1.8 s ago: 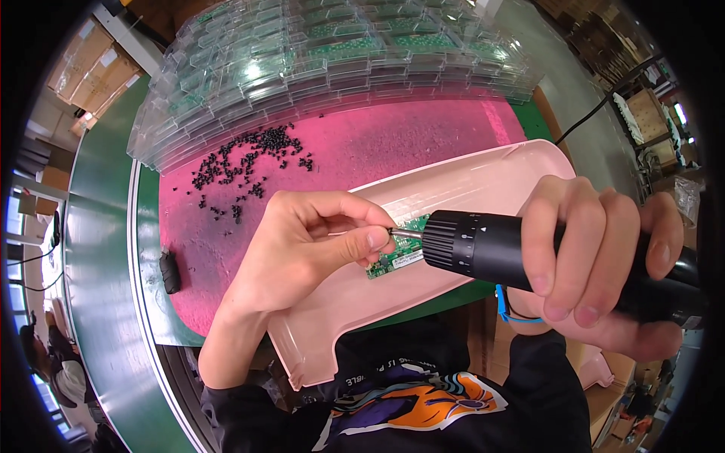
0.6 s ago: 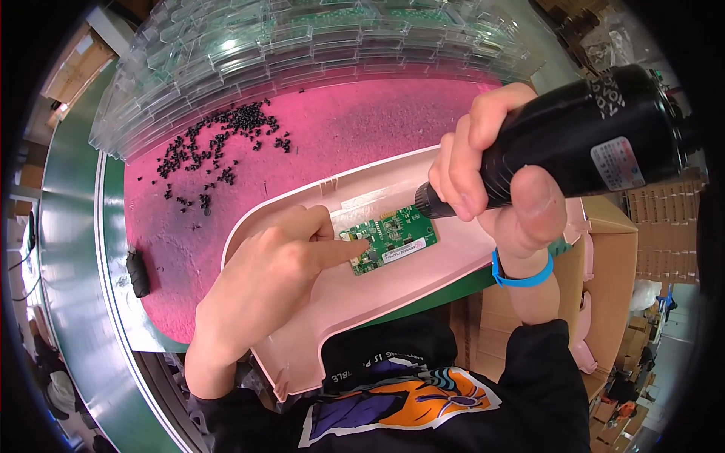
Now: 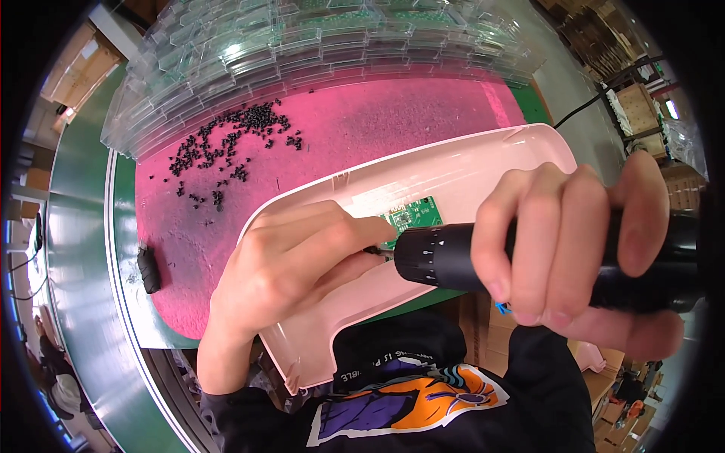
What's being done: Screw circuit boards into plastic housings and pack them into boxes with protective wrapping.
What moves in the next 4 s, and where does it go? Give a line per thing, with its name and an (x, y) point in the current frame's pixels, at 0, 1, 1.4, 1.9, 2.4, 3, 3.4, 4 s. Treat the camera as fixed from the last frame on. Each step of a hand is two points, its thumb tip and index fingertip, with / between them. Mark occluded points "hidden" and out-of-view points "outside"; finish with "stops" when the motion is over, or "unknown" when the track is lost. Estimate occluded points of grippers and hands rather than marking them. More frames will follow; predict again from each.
black electric screwdriver: (532, 258) (497, 156) (481, 164) (502, 235) (524, 249) (508, 269) (506, 265) (527, 253)
left hand: (371, 253)/(380, 231) (326, 197)/(321, 189) (338, 214)/(324, 209) (358, 249)/(344, 233) (348, 242)/(355, 214) (343, 228)/(347, 203) (350, 248)/(358, 222) (362, 263)/(378, 229)
right hand: (641, 331)/(588, 211) (458, 236)/(389, 114) (403, 276)/(352, 159) (640, 350)/(566, 196) (605, 372)/(544, 235) (466, 410)/(417, 265) (417, 399)/(393, 270) (622, 361)/(555, 244)

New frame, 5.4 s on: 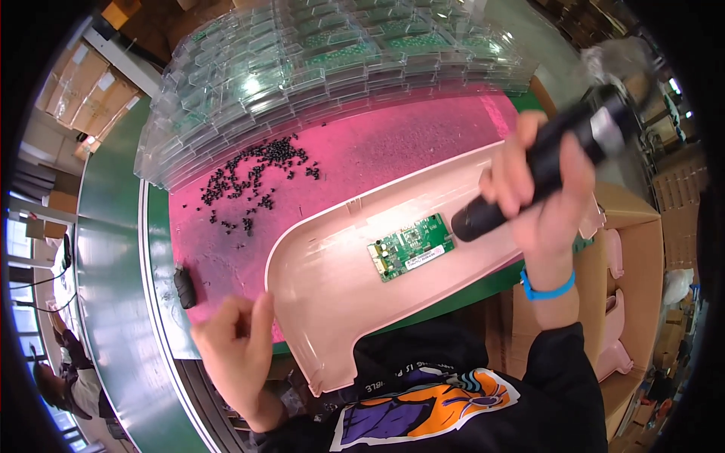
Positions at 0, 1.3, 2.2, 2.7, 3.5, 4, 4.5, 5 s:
black electric screwdriver: (542, 168) (470, 111) stops
pink plastic housing: (402, 249) (89, 319) (86, 351) (86, 351) hidden hidden hidden hidden
pink plastic housing: hidden hidden (604, 259) (422, 249) (420, 255) stops
green circuit board: hidden hidden hidden hidden hidden (151, 65) (356, 239) (427, 218)
left hand: (263, 303)/(257, 318) (104, 348)/(106, 325) (399, 378)/(403, 324) (315, 349)/(307, 346) (286, 331)/(287, 324) (303, 332)/(302, 330) (336, 296)/(345, 239) (377, 259)/(378, 200)
right hand: (569, 148)/(531, 139) (579, 254)/(565, 245) (603, 285)/(592, 278) (384, 363)/(383, 365) (203, 47)/(207, 34) (216, 76)/(181, 56) (447, 289)/(450, 175) (478, 249)/(479, 168)

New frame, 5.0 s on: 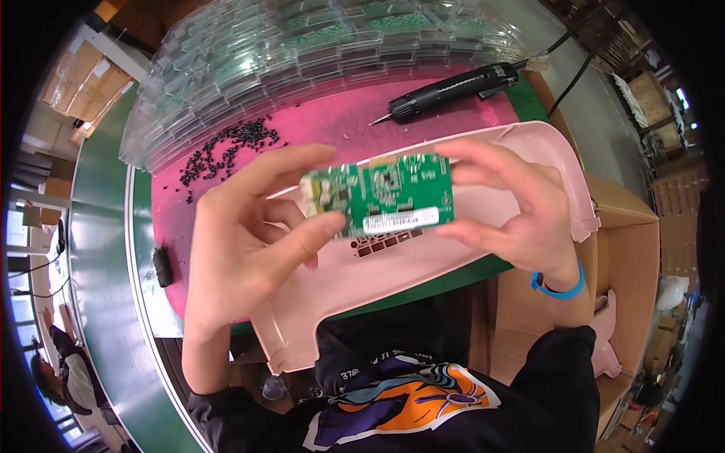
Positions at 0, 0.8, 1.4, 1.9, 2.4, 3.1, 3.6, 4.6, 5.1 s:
black electric screwdriver: (453, 92) (453, 92) (453, 92) (453, 92) (437, 58) (530, 205) (528, 229) (554, 186) (542, 150)
green circuit board: (379, 196) (386, 229) (373, 236) stops
left hand: (329, 238)/(335, 177) (351, 272)/(351, 219) (319, 232)/(315, 195) (255, 146)/(257, 131) (239, 130)/(238, 124) (354, 212)/(342, 197) (349, 218)/(356, 198) (346, 231)/(345, 216) (353, 265)/(362, 252)
right hand: (445, 234)/(442, 144) (435, 243)/(419, 197) (458, 213)/(445, 163) (503, 64)/(497, 57) (417, 34)/(397, 18) unknown

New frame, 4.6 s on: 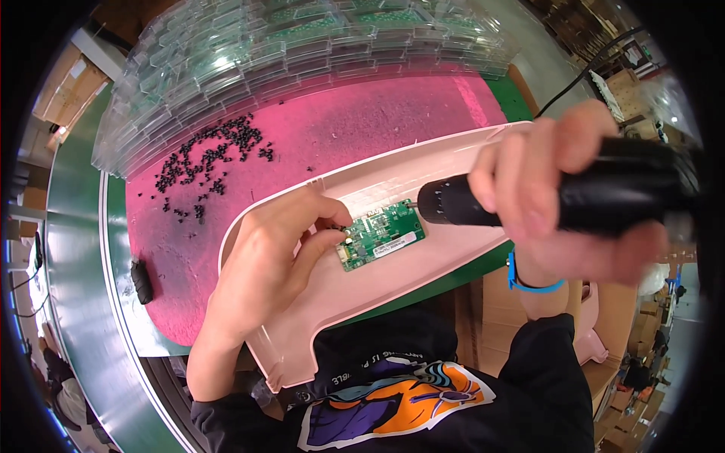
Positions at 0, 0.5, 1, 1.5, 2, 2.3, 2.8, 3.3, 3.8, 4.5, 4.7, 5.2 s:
black electric screwdriver: (555, 190) (537, 151) (528, 166) (489, 233) (456, 180) (441, 182) (431, 231) (471, 234) (477, 228) (478, 217) (475, 193) (451, 156)
left hand: (341, 237)/(340, 221) (349, 273)/(358, 259) (345, 265)/(353, 254) (346, 241)/(348, 227) (307, 211)/(307, 202) (313, 225)/(311, 215) (332, 245)/(323, 235) (334, 250)/(328, 240) (335, 251)/(323, 245) (335, 251)/(326, 241) (324, 240)/(319, 229) (306, 219)/(306, 204)
right hand: (662, 279)/(576, 154) (604, 181)/(484, 114) (612, 206)/(498, 126) (659, 371)/(684, 195) (588, 235)/(408, 136) (543, 235)/(387, 143) (660, 366)/(496, 150) (638, 372)/(553, 223) (601, 373)/(456, 208) (560, 345)/(392, 189) (581, 309)/(418, 182) (473, 253)/(326, 137)

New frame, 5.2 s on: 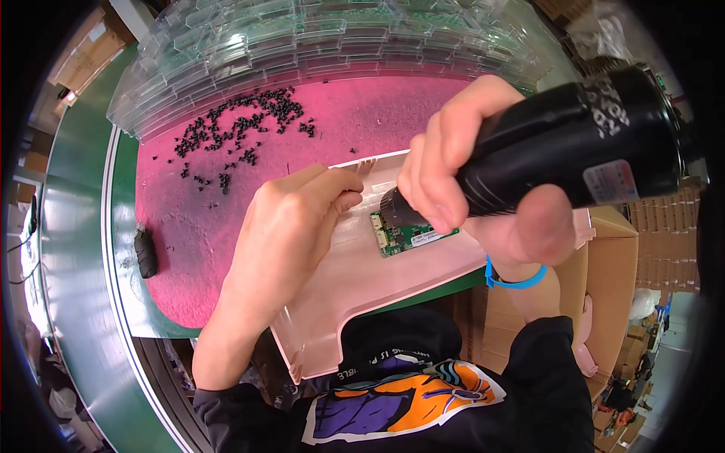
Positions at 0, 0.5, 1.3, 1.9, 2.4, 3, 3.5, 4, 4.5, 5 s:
black electric screwdriver: (532, 153) (539, 204) (533, 250) (523, 248) (526, 244) (532, 241) (526, 264) (526, 244) (510, 273) (569, 260)
left hand: (349, 200)/(350, 185) (362, 235)/(354, 225) (376, 241)/(374, 227) (355, 213)/(377, 187) (370, 246)/(376, 231) (379, 259)/(373, 241) (376, 261)/(374, 243) (370, 223)/(368, 209) (366, 237)/(357, 224) (399, 264)/(404, 232)
right hand: (603, 214)/(434, 112) (675, 264)/(578, 146) (624, 352)/(543, 226) (606, 350)/(501, 214) (644, 331)/(587, 223) (631, 360)/(564, 229) (639, 364)/(598, 250) (605, 321)/(495, 186) (506, 395)/(431, 257) (659, 354)/(622, 249)

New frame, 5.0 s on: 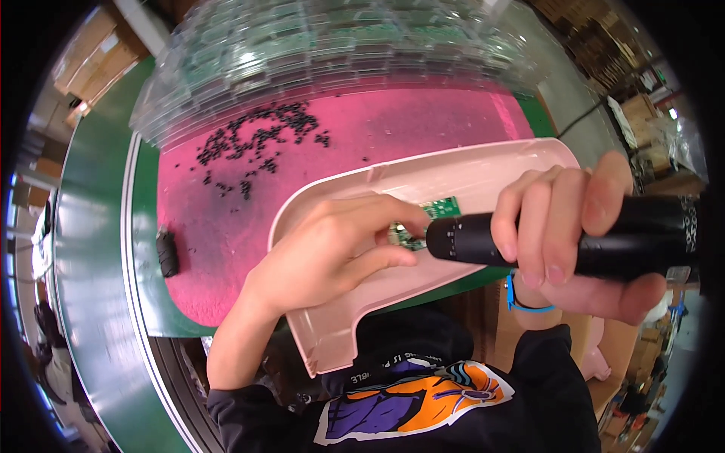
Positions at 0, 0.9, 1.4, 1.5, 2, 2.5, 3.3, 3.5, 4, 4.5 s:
black electric screwdriver: (555, 238) (566, 220) (572, 216) (590, 203) (578, 185) (572, 183) (495, 112) stops
pink plastic housing: (419, 255) (419, 255) (419, 255) (419, 255) (419, 255) (419, 255) (416, 234) (424, 234) (138, 173) (97, 370)
green circuit board: (426, 220) (426, 220) (426, 220) (426, 220) (426, 220) (426, 220) (418, 235) (425, 236) (110, 270) (109, 381)
left hand: (408, 261)/(412, 233) (394, 257)/(387, 238) (399, 258)/(396, 240) (399, 242)/(396, 227) (384, 239)/(388, 229) (384, 236)/(385, 228) (341, 349)/(353, 348) (336, 364)/(356, 327) (172, 435)/(151, 375) (123, 395)/(115, 372)
right hand: (659, 326)/(607, 225) (652, 318)/(629, 217) (651, 309)/(614, 200) (645, 292)/(603, 193) (637, 213)/(558, 156) (613, 214)/(531, 166) (640, 160)/(628, 85) unknown

